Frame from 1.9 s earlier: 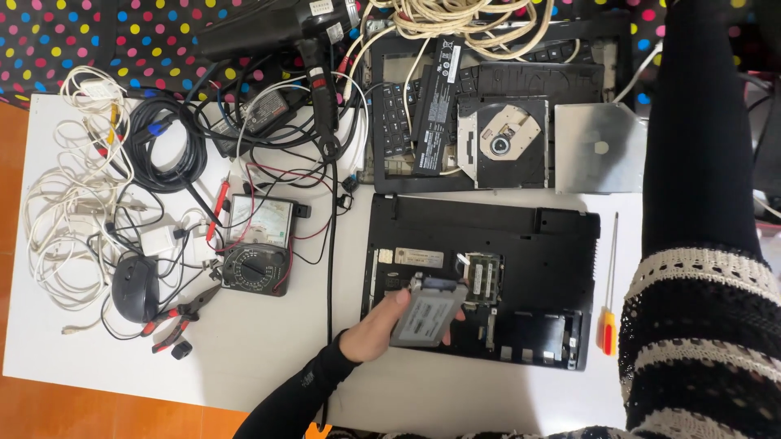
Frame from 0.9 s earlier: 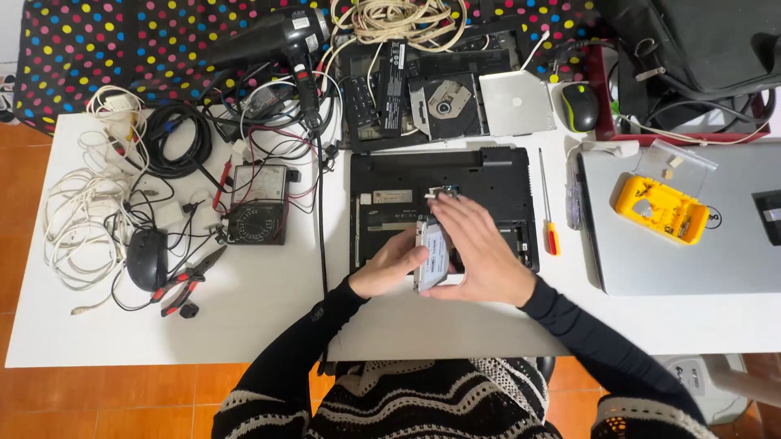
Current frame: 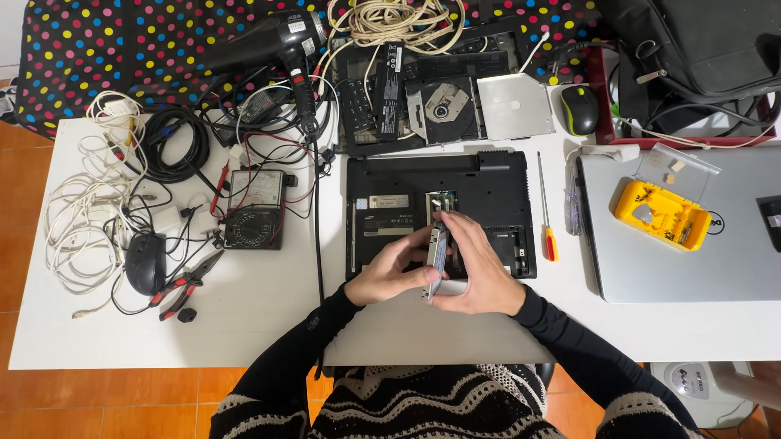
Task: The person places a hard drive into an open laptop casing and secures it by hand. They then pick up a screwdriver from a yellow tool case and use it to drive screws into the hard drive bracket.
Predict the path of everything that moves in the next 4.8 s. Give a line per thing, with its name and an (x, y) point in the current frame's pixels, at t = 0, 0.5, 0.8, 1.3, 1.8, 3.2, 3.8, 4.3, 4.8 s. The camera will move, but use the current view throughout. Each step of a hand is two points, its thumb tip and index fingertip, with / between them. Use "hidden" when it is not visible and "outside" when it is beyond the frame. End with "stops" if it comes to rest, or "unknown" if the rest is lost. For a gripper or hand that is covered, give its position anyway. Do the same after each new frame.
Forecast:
silver hard drive in metal bracket: (436, 259) (427, 263) (417, 250) (433, 229) (430, 220) (441, 229) (439, 217) (441, 221) (435, 215)
left hand: (434, 275)/(442, 227) (429, 283)/(435, 222) (423, 272)/(417, 206) (401, 231)/(406, 221) (398, 229)/(400, 220) (415, 253)/(405, 236) (408, 237)/(400, 222) (408, 242)/(394, 231) (405, 240)/(391, 228)
right hand: (430, 302)/(445, 213) (428, 306)/(438, 224) (426, 295)/(437, 223) (460, 247)/(456, 232) (458, 251)/(462, 208) (447, 259)/(463, 205) (484, 182)/(491, 144) unknown

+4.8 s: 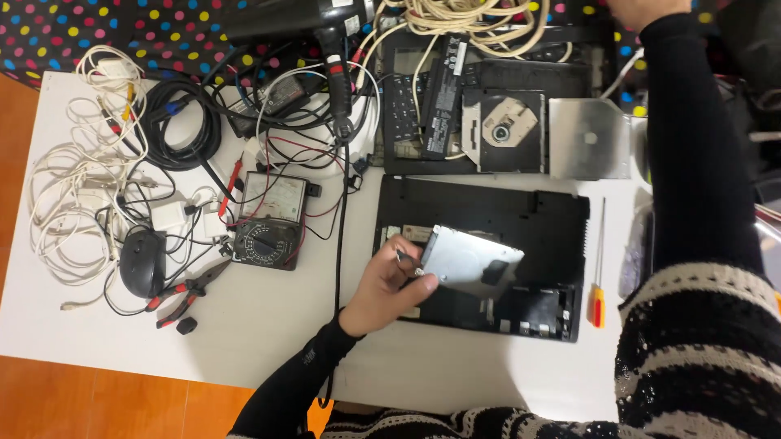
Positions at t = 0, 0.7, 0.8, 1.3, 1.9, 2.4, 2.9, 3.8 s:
silver hard drive in metal bracket: (471, 262) (496, 274) (495, 284) (522, 278) (528, 301) (519, 319) stops
left hand: (431, 284)/(417, 265) (461, 271)/(469, 248) (470, 272)/(480, 253) (502, 261)/(499, 227) (494, 319)/(468, 268) (446, 333)/(426, 299) (450, 331)/(434, 298) (447, 328)/(434, 297)
right hand: outside/(620, 9) (569, 312)/(573, 268) (575, 321)/(582, 278) (540, 298)/(538, 261) (523, 330)/(553, 279) (533, 355)/(528, 297) stops

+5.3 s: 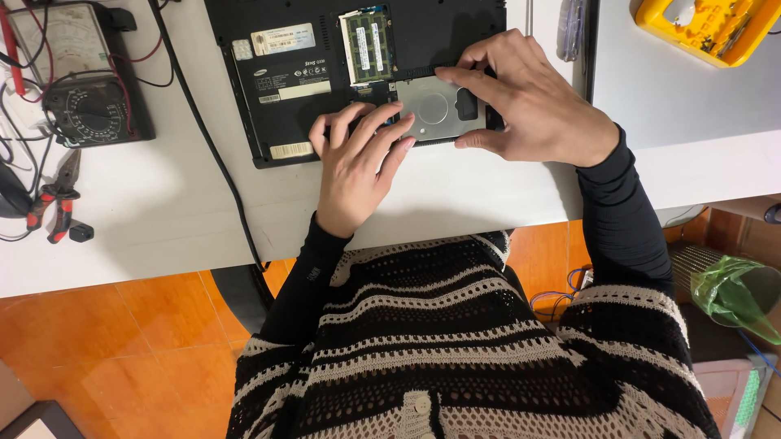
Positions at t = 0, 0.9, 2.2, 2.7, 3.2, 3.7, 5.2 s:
silver hard drive in metal bracket: (439, 107) (446, 99) (439, 94) (431, 102) (439, 95) (442, 95) (462, 97)
left hand: (412, 142)/(408, 121) (412, 141)/(412, 113) (412, 145)/(397, 111) (382, 135)/(374, 110) (402, 138)/(391, 99) (408, 141)/(387, 99) (428, 153)/(415, 95)
right hand: (461, 149)/(444, 79) (476, 137)/(478, 77) (480, 130)/(484, 100) (483, 132)/(488, 106) (515, 102)/(513, 86) (502, 106)/(502, 87) (466, 129)/(460, 99)

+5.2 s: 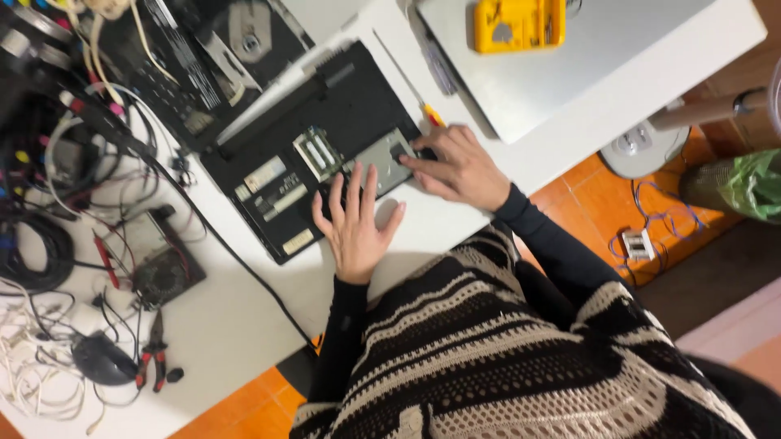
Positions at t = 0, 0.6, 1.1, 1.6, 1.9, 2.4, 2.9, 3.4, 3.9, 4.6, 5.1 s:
screwdriver with yellow and red handle: (419, 98) (419, 98) (419, 98) (432, 98) (451, 100) (703, 31) (664, 56) (644, 57) (637, 56) (645, 51) (658, 51)
left hand: (400, 203)/(371, 168) (395, 200)/(365, 168) (394, 200)/(367, 171) (390, 200)/(366, 170) (377, 201)/(371, 183) (372, 220)/(363, 201) (371, 226)/(366, 209) (374, 227)/(370, 208) (373, 227)/(368, 208) (377, 228)/(364, 209) (512, 83)/(502, 66)
right hand: (418, 176)/(404, 157) (420, 174)/(406, 159) (431, 133)/(441, 108) (443, 134)/(453, 120) (458, 126)/(469, 118) (756, 50)/(768, 20) (688, 88)/(696, 71) (661, 90)/(667, 74) (656, 86)/(664, 72) (676, 73)/(686, 54) (680, 74)/(688, 59)

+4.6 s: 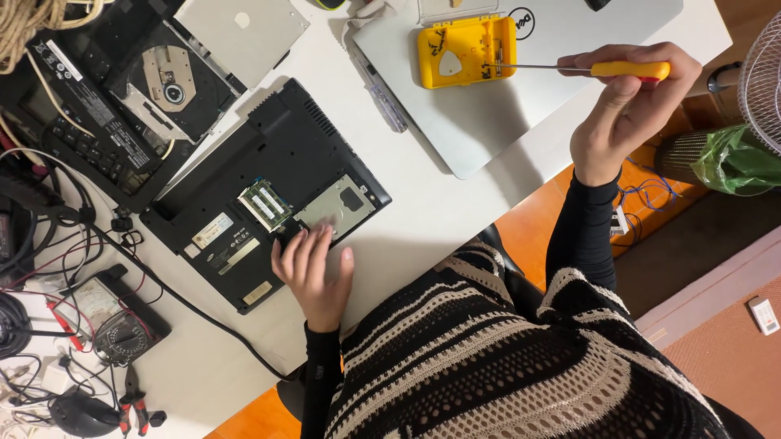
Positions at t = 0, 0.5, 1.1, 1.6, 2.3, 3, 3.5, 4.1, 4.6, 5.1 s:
screwdriver with yellow and red handle: (586, 69) (594, 67) (587, 76) (597, 81) (478, 129) (265, 204) (277, 244) (277, 235) (305, 188) (327, 113)
tiny screw: hidden hidden (489, 54) (479, 68) (378, 138) (258, 242) (251, 261) (258, 249) (310, 217) (352, 191)
left hand: (345, 249)/(328, 232) (463, 89)/(450, 71) (473, 64)/(463, 59) (469, 77)/(476, 46) (376, 128)/(377, 121) (284, 214)/(242, 210) (278, 221)/(216, 267) (285, 215)/(222, 254) (346, 186)/(310, 182) (358, 193)/(331, 173)
right hand: (625, 83)/(639, 56) (631, 83)/(641, 61) (626, 94)/(636, 70) (652, 98)/(658, 69) (522, 149)/(532, 99) (243, 229)/(245, 183) (288, 289)/(265, 236) (286, 273)/(255, 221) (305, 200)/(271, 182) (319, 126)/(307, 73)

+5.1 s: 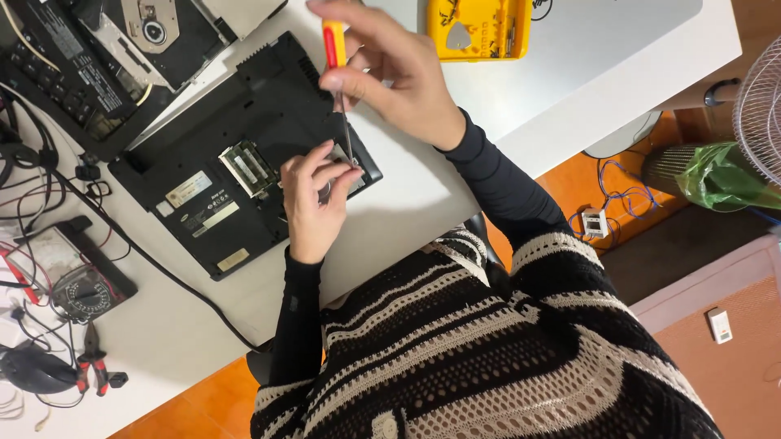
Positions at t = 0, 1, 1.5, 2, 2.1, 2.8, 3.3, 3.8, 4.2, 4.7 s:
screwdriver with yellow and red handle: (337, 76) (369, 96) (352, 99) (340, 120) (339, 119) (340, 120) (342, 122) (343, 132) (325, 150) (339, 156)
tiny screw: (353, 163) (368, 178) (348, 153) hidden hidden hidden hidden hidden hidden hidden
left hand: (354, 170)/(330, 144) (361, 178)/(327, 126) (355, 154)/(337, 128) (356, 156)/(341, 131) (355, 152)/(339, 131) (356, 162)/(314, 132) (357, 163)/(313, 133) (357, 168)/(313, 136) (353, 166)/(302, 132) (357, 176)/(316, 137)
right hand: (329, 87)/(325, 26) (380, 29)/(366, 46) (358, 95)/(358, 45) (338, 134)/(330, 99) (339, 137)/(333, 101) (338, 130)/(333, 93) (338, 139)/(337, 99) (338, 145)/(335, 99) (323, 146)/(297, 124) (333, 144)/(323, 118)

